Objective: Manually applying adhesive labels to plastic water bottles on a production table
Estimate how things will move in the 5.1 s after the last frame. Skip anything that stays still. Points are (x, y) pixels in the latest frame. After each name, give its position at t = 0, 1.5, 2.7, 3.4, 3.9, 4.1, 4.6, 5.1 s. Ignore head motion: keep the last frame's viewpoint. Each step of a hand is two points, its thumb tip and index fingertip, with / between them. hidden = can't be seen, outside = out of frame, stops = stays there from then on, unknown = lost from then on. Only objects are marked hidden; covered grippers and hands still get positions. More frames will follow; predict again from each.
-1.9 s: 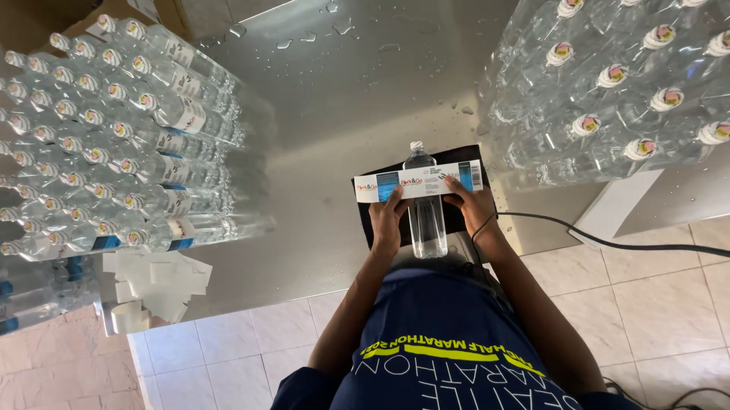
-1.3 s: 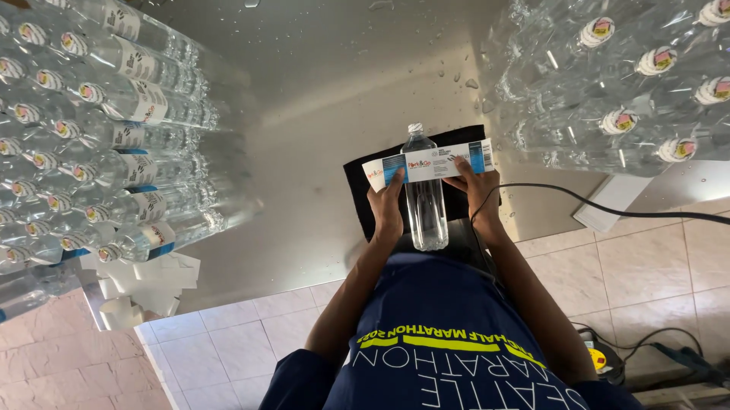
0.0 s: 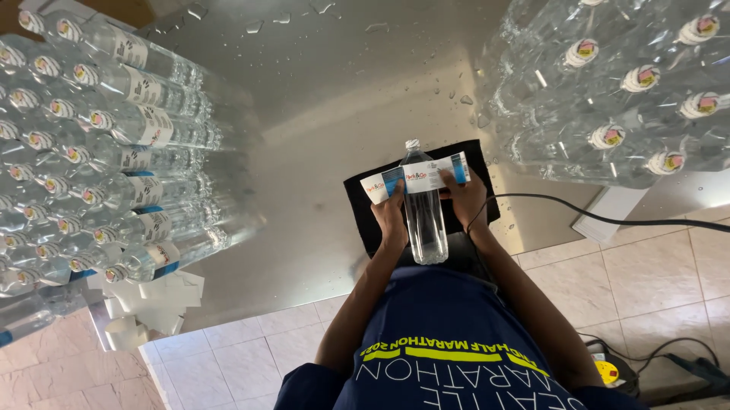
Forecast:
clear plastic water bottle: (423, 205) (404, 292) (464, 398) outside (317, 330) (262, 255) (175, 185) (151, 173)
white and blue adhesive label: (420, 177) (407, 292) (443, 325) outside (286, 281) (269, 251) (183, 188) (160, 173)
left hand: (404, 178)/(390, 177) (396, 202)/(400, 192) (482, 384)/(419, 334) outside/(423, 409) (353, 320)/(327, 260) (313, 245)/(271, 215) (214, 162)/(169, 187) (218, 158)/(204, 185)
right hand: (444, 170)/(449, 165) (399, 333)/(435, 269) (434, 285)/(465, 234) (396, 364)/(364, 333) (351, 317)/(327, 264) (350, 255)/(343, 201) (400, 237)/(410, 194) (458, 214)/(470, 189)

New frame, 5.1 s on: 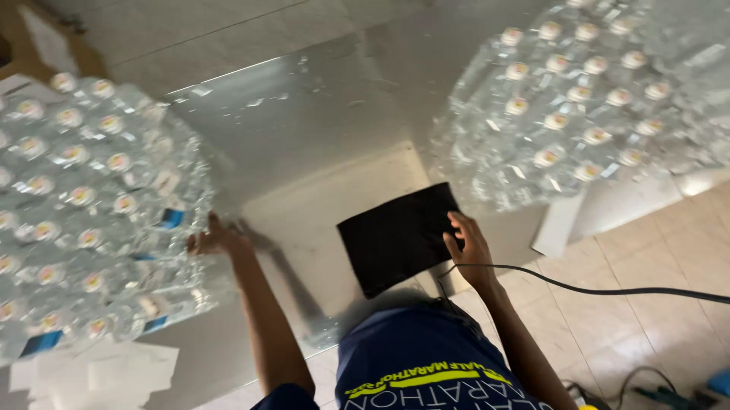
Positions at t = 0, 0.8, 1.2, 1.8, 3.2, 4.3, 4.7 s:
clear plastic water bottle: (513, 177) (513, 177) (465, 206) (423, 246) stops
white and blue adhesive label: hidden (554, 207) (554, 207) (554, 207) (438, 221) (436, 238) (410, 249)
left hand: (210, 210)/(191, 239) (512, 187)/(493, 145) (459, 213)/(418, 183) (417, 222)/(391, 220) (448, 221)/(432, 198) (443, 251)/(445, 234) (332, 252)/(348, 246)
right hand: (447, 236)/(453, 214) (554, 249)/(573, 237) (557, 266)/(563, 253) (528, 248)/(541, 224) (477, 227)/(476, 205) (445, 252)/(437, 244) (419, 267)/(408, 256)

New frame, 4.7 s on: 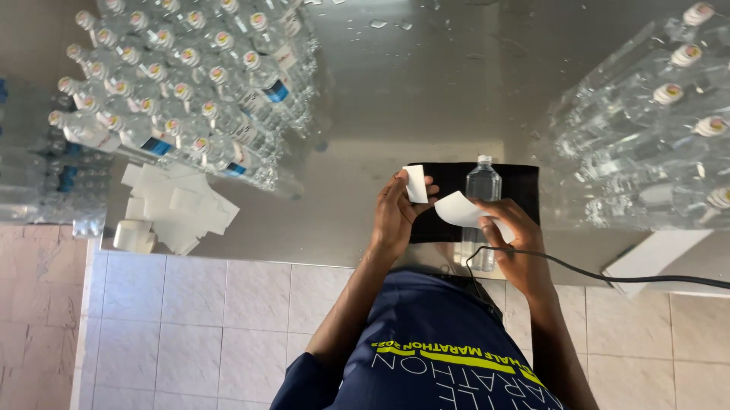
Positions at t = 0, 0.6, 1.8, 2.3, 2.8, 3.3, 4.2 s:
white and blue adhesive label: (471, 213) (566, 166) (456, 178) (468, 183) (458, 186) (470, 191) (473, 188)
white backing paper piece: (416, 183) (198, 204) hidden hidden hidden hidden hidden
white backing paper piece: hidden hidden (406, 174) (421, 179) (396, 171) (389, 174) (420, 182)
left hand: (401, 174)/(417, 176) (197, 196)/(184, 198) (379, 177)/(391, 181) (387, 179)/(399, 181) (396, 193)/(405, 171) (382, 174)/(407, 178) (434, 214)/(437, 200)
right hand: (481, 216)/(475, 200) (585, 175)/(600, 167) (465, 194)/(460, 186) (441, 185)/(441, 196) (458, 176)/(445, 208) (483, 192)/(473, 191) (450, 197)/(451, 192)

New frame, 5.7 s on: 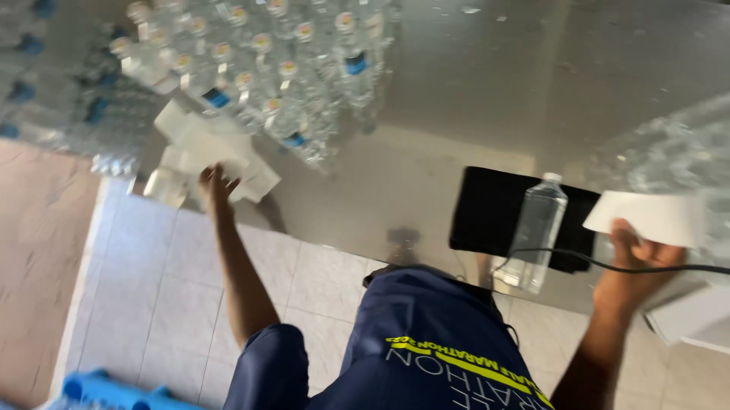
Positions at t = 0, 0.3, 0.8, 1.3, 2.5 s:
white and blue adhesive label: (642, 216) (592, 206) (537, 197) (545, 223) (561, 210)
left hand: (223, 166)/(215, 173) (340, 187)/(346, 182) (514, 182)/(522, 177) (545, 203)/(551, 185) (562, 194)/(546, 208)
right hand: (622, 227)/(661, 221) (606, 223)/(594, 225) (567, 184)/(539, 176) (574, 211)/(559, 217) (574, 212)/(565, 220)

